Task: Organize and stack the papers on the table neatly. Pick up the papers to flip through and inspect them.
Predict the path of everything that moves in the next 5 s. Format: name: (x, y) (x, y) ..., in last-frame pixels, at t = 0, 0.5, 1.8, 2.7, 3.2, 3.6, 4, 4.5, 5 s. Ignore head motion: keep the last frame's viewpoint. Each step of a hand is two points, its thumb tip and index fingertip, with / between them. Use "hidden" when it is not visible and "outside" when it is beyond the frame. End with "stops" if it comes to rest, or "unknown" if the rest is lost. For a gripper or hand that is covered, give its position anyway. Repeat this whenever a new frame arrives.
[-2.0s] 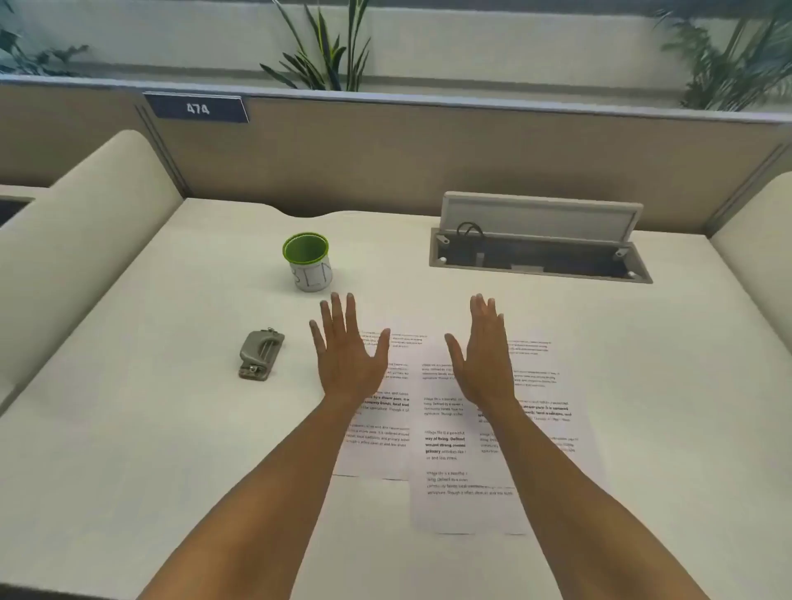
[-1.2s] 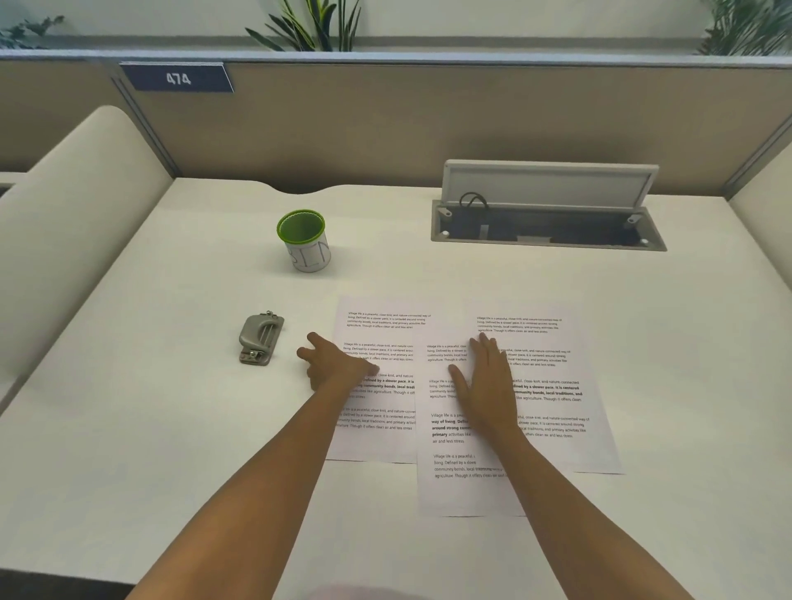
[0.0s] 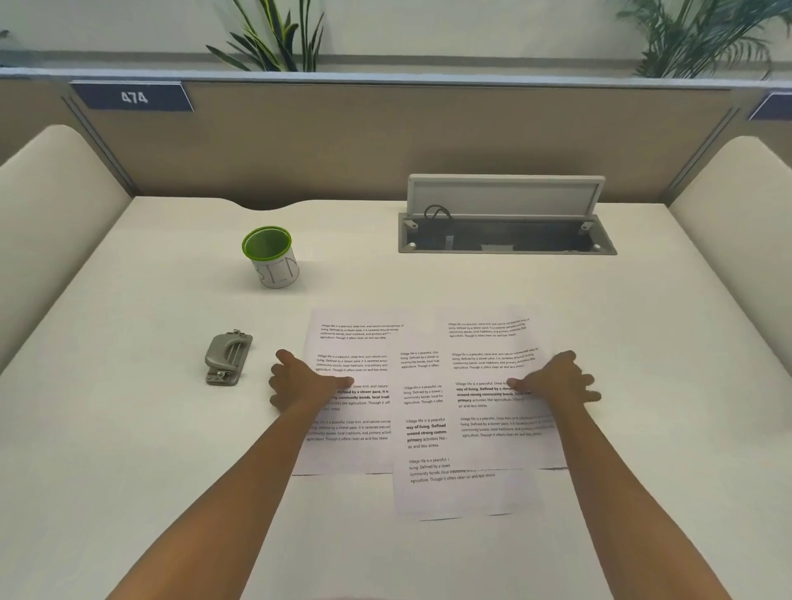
stack of printed white papers: (433, 402) (442, 398) (421, 408) (398, 393) (413, 361) (415, 345) (415, 267) (416, 305) (413, 311)
left hand: (354, 381)/(293, 364) (355, 383)/(298, 367) (338, 377)/(311, 363) (374, 369)/(371, 368) (391, 349)/(399, 343) (389, 311)/(387, 306) (385, 264)/(384, 249) (392, 281)/(387, 262) (390, 303)/(383, 286)
right hand: (507, 384)/(561, 370) (539, 362)/(541, 366) (482, 386)/(498, 374) (436, 373)/(447, 358) (451, 345)/(459, 339) (441, 314)/(441, 311) (447, 269)/(452, 259) (443, 288)/(454, 269) (436, 314)/(442, 299)

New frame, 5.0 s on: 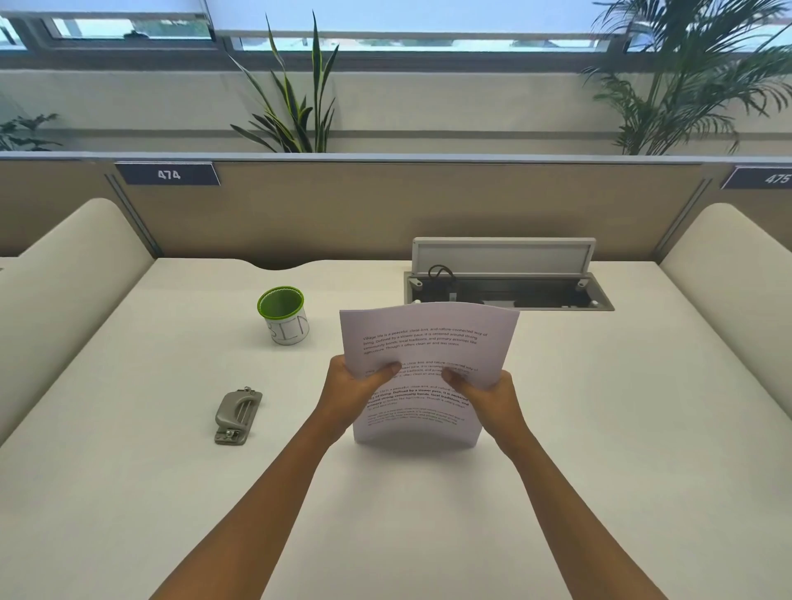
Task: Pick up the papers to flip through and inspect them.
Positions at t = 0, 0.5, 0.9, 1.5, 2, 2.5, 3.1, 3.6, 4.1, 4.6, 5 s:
stack of printed white papers: (422, 371) (424, 371) (416, 353) (399, 334) (423, 379) (424, 358) (423, 385) (427, 386) (415, 364) (435, 363) (427, 389)
left hand: (399, 363)/(393, 346) (401, 377)/(398, 361) (391, 366)/(383, 350) (385, 361)/(371, 340) (340, 349)/(359, 364) (369, 369)/(364, 358) (370, 405)/(363, 385) (376, 413)/(370, 398) (380, 403)/(372, 389) (415, 411)/(405, 397) (339, 364)/(380, 382)
right hand: (444, 373)/(449, 358) (442, 387)/(447, 373) (457, 380)/(461, 373) (446, 379)/(450, 367) (478, 390)/(477, 381) (479, 378)/(480, 371) (475, 406)/(476, 400) (477, 413)/(479, 405) (483, 396)/(511, 382) (453, 380)/(461, 365) (454, 393)/(448, 373)

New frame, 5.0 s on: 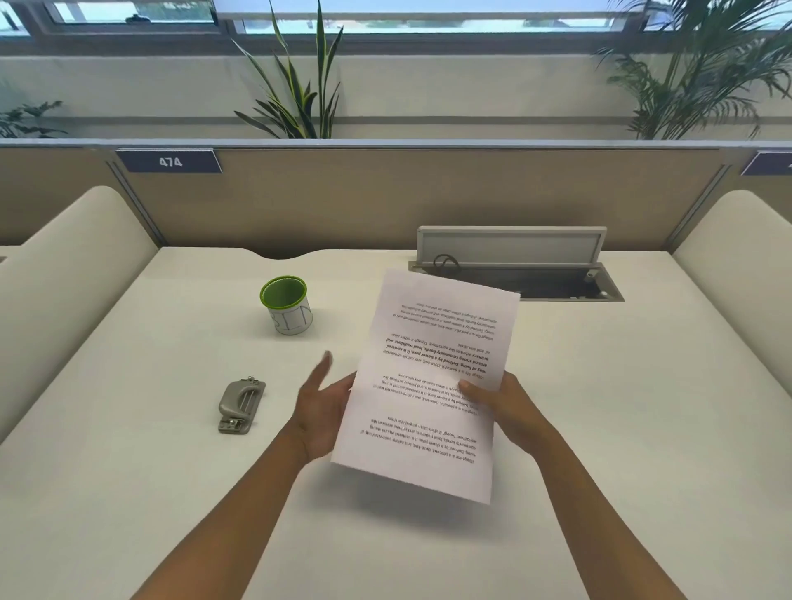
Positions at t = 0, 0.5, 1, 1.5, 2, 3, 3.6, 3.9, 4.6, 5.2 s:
stack of printed white papers: (431, 381) (421, 347) (424, 353) (427, 352) (402, 322) (418, 378) (421, 376) (420, 375) (438, 350) (445, 371)
left hand: (341, 355)/(383, 373) (394, 364)/(390, 354) (398, 376)/(394, 361) (399, 378)/(393, 362) (408, 365)/(395, 346) (361, 378)/(364, 367) (369, 388)/(367, 369) (368, 391)/(366, 374) (401, 388)/(393, 373) (394, 409)/(388, 396)
right hand: (457, 385)/(452, 365) (447, 357)/(447, 350) (450, 370)/(448, 363) (447, 375)/(451, 364) (448, 373)/(453, 358) (479, 372)/(478, 371) (477, 387)/(477, 388) (477, 387)/(476, 386) (493, 380)/(508, 381) (486, 372)/(491, 362)

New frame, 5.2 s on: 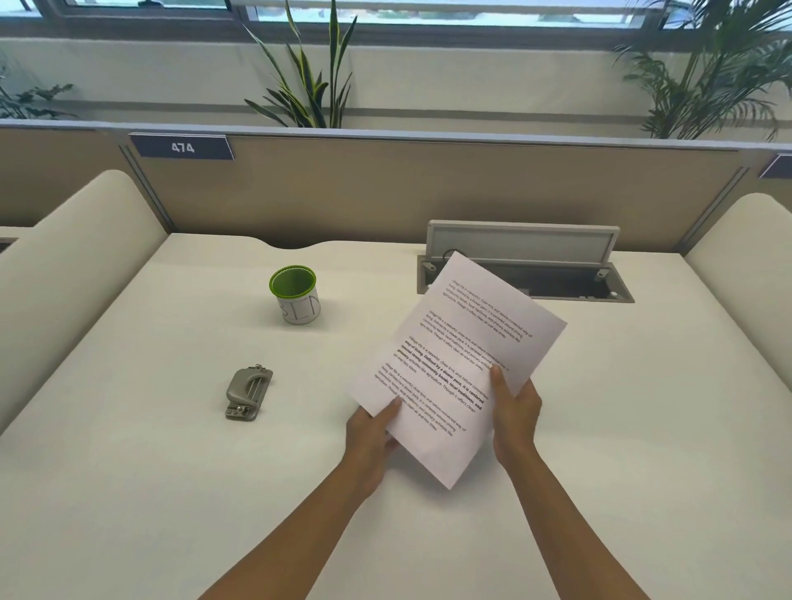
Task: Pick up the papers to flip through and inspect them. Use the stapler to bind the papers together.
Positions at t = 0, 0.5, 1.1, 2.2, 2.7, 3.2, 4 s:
stack of printed white papers: (454, 365) (412, 395) (315, 426) (302, 409) (304, 413) stops
left hand: (401, 401)/(395, 388) (288, 396)/(281, 382) (232, 376)/(235, 382) (235, 386)/(236, 400) (236, 391)/(238, 402) (235, 390)/(235, 397) (273, 355)/(260, 340)
right hand: (495, 367)/(500, 358) (445, 386)/(444, 379) (350, 402)/(350, 394) (336, 385)/(340, 378) (339, 386)/(341, 379) stops

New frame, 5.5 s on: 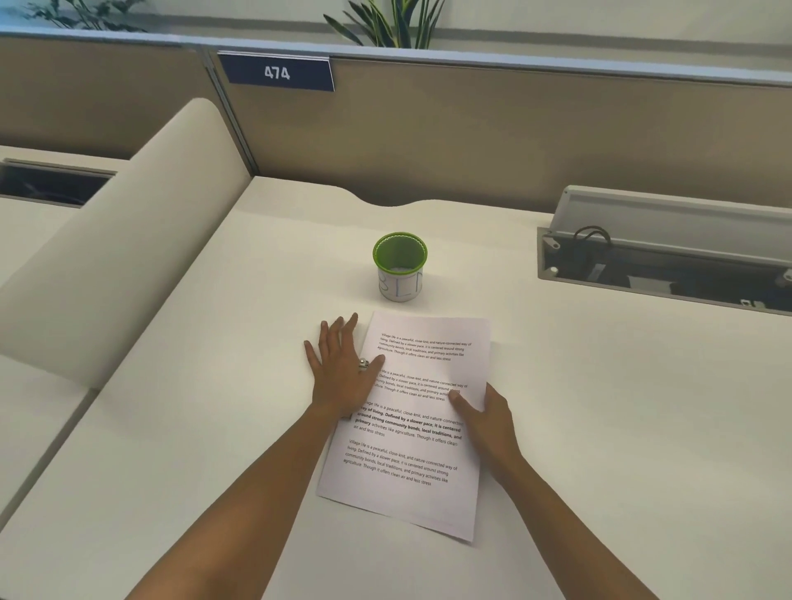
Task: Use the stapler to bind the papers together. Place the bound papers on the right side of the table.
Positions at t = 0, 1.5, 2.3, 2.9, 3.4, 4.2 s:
stack of printed white papers: (412, 418) (554, 343) (541, 355) (552, 355) (606, 394) (714, 429)
left hand: (380, 354)/(351, 316) (573, 353)/(572, 337) (549, 385)/(548, 370) (565, 381)/(558, 372) (629, 418)/(618, 389) (736, 461)/(717, 406)
right hand: (455, 391)/(456, 379) (669, 371)/(658, 367) (626, 400)/(620, 390) (646, 398)/(640, 388) (731, 418)/(730, 402) outside

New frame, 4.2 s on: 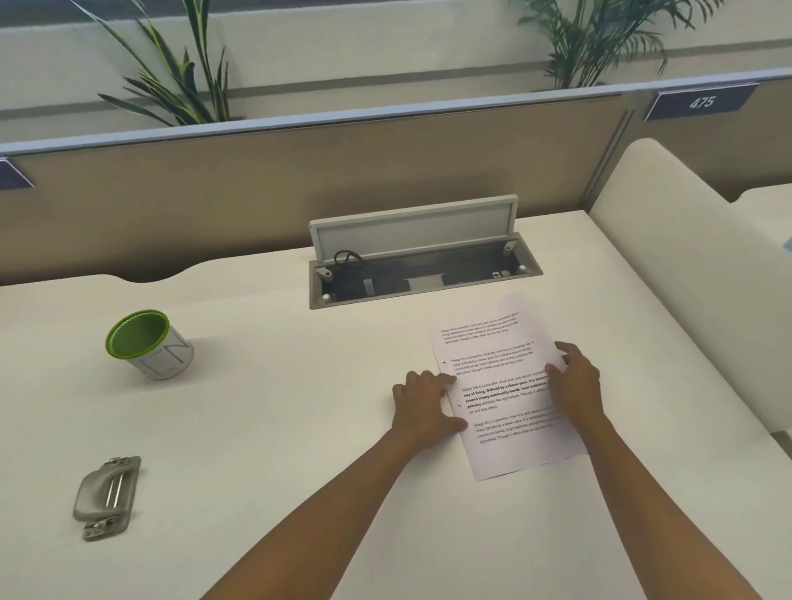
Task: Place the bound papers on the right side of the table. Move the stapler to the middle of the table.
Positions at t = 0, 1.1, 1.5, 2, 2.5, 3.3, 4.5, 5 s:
stack of printed white papers: (505, 385) (550, 358) (546, 346) stops
grey metal hole punch (stapler): (108, 497) (108, 497) (108, 497) (108, 497) (108, 497) (107, 494) (59, 478) (80, 474)
left hand: (467, 420)/(454, 377) (477, 449)/(452, 365) (468, 423)/(448, 365) (358, 444)/(347, 399) (184, 493)/(168, 458) (96, 493)/(87, 498) (37, 468)/(50, 477) (59, 478)/(58, 474)
right hand: (552, 369)/(559, 347) (512, 361)/(543, 335) (503, 356)/(537, 333) (382, 389)/(402, 359) (239, 452)/(257, 412) (221, 476)/(234, 427) stops

